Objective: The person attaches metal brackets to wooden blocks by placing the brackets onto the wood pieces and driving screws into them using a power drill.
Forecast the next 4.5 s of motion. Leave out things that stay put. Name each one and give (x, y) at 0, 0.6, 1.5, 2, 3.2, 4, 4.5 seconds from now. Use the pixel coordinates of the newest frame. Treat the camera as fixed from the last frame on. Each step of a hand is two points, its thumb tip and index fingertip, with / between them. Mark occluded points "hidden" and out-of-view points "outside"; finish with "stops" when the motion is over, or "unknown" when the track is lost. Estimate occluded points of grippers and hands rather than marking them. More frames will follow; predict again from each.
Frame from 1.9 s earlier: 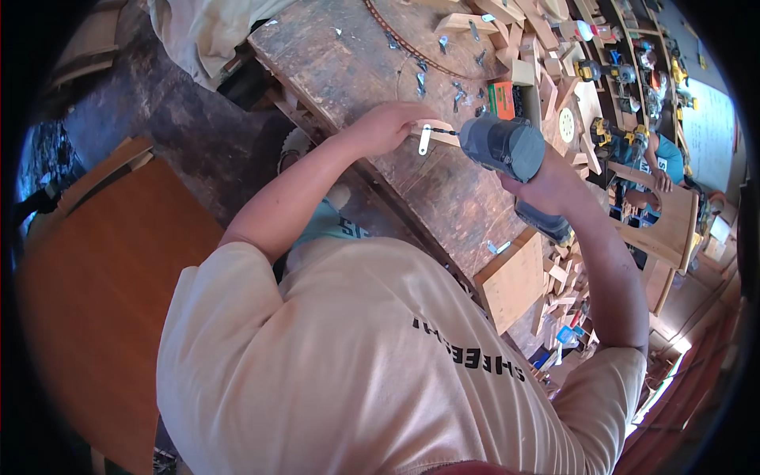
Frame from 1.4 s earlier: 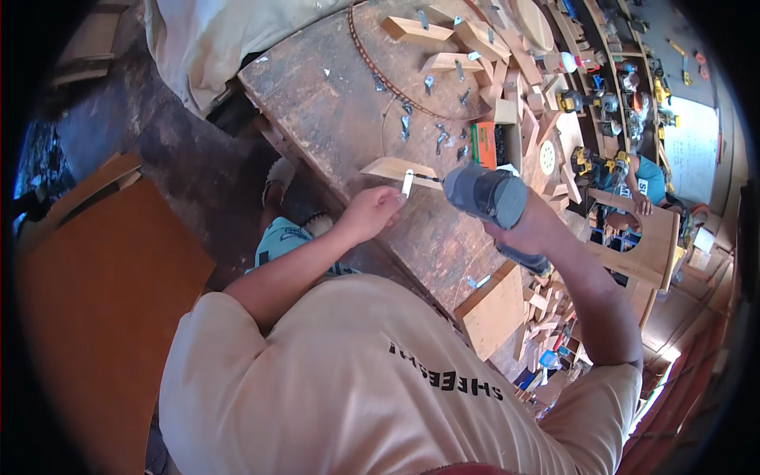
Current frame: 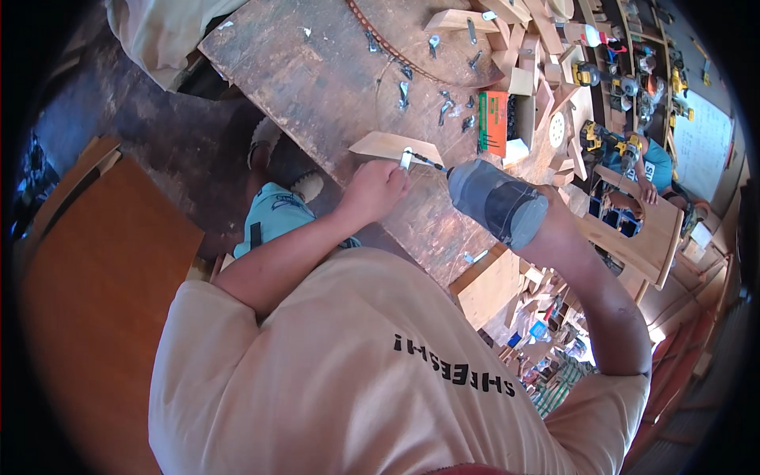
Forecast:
gray cordless impact driver: (496, 203) (475, 195) (521, 246) (502, 254) (526, 253) stops
angled wooden block with metal bracket: (395, 148) (391, 148) (398, 66) (540, 32) (540, 38) stops
angled wooden block with dark knot: hidden hidden hidden hidden (559, 274) (559, 270) (599, 337)
left hand: (398, 169)/(398, 184) (394, 171)/(396, 184) (374, 82)/(382, 96) (527, 23)/(522, 33) (431, 167)/(436, 161) (389, 168)/(387, 161) (584, 264)/(592, 239)
right hand: (502, 231)/(507, 184) (486, 212)/(478, 175) (474, 220)/(486, 214) (452, 223)/(459, 223) (477, 242)/(494, 224) (533, 248)/(537, 245) (544, 305)/(554, 313)

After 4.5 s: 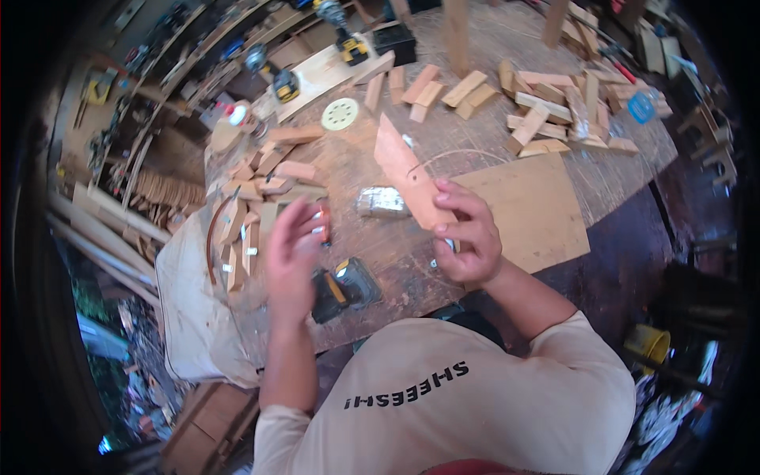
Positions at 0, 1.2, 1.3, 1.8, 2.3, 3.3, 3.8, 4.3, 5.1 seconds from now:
angled wooden block with dark knot: (412, 176) (200, 354) (194, 359) (179, 367) (215, 351) (234, 294) (251, 305) (278, 316) (309, 324)
left hand: (306, 233)/(300, 202) (213, 317)/(235, 285) (213, 318)/(231, 291) (220, 319)/(231, 310) (247, 312)/(259, 307) (263, 282)/(266, 263) (265, 285)/(281, 277) (287, 295)/(302, 295) (326, 304)/(323, 292)
right hand: (435, 233)/(441, 224) (286, 357)/(264, 353) (271, 361)/(246, 354) (242, 366)/(216, 347) (275, 350)/(250, 330) (285, 321)/(279, 293) (290, 328)/(287, 303) (302, 336)/(305, 322) (350, 325)/(347, 319)

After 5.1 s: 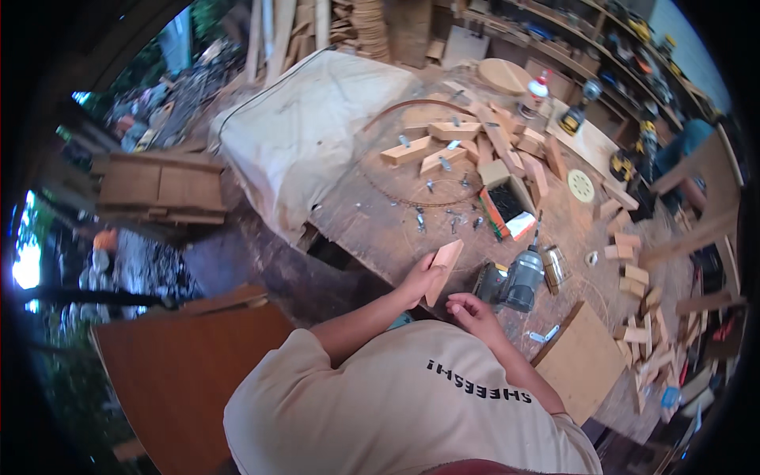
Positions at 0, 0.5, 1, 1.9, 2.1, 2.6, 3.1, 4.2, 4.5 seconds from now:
angled wooden block with dark knot: (443, 272) (363, 203) (336, 116) (324, 120) stops
plain angled wooden block: (619, 252) (619, 252) (619, 252) (619, 252) (619, 252) (622, 253) (623, 259) (477, 236) (441, 245)
left hand: (443, 266)/(444, 255) (364, 197)/(361, 190) (342, 124)/(343, 111) (406, 262)/(413, 240) (414, 285)/(425, 267) (419, 293)/(428, 267) (422, 291)/(430, 266) (474, 250)/(483, 237) (416, 257)/(433, 243)
right hand: (452, 304)/(448, 296) (442, 298)/(442, 291) (444, 299)/(448, 298) (580, 273)/(589, 268) (602, 244)/(612, 241) (611, 248)/(621, 245) (614, 256)/(616, 261) (490, 271)/(502, 277) (452, 272)/(459, 273)

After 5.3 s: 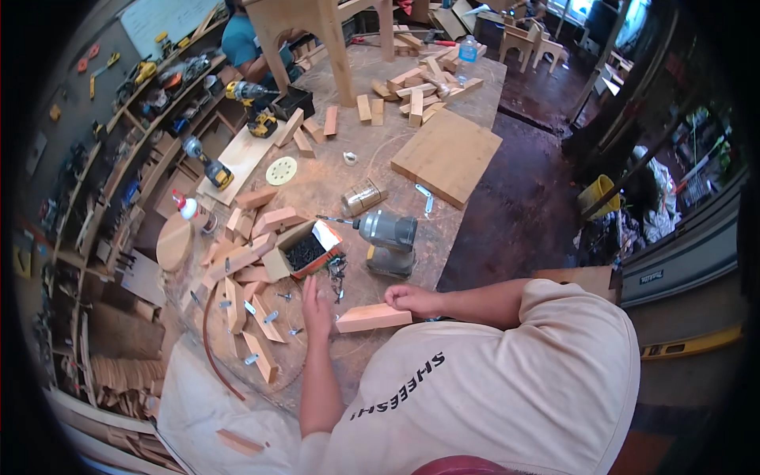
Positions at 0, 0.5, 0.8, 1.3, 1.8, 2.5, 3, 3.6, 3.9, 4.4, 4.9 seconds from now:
plain angled wooden block: (373, 317) (363, 345) (356, 347) (352, 340) (356, 342) stops
left hand: (323, 289)/(314, 275) (357, 355)/(341, 342) stops
right hand: (393, 306)/(391, 304) (361, 334)/(356, 335) (359, 335)/(352, 334) (385, 332)/(362, 312) (380, 326)/(366, 316) stops

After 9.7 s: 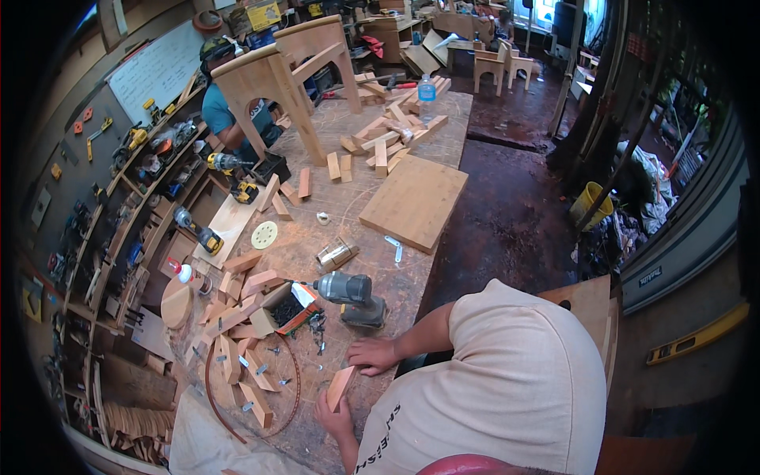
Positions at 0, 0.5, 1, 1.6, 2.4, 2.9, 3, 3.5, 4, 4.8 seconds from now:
right hand: (365, 370)/(354, 362) (364, 370)/(345, 360) (364, 368)/(338, 355) (364, 368)/(338, 355) (364, 367)/(336, 348) (364, 368)/(337, 350) (365, 368)/(338, 348) stops

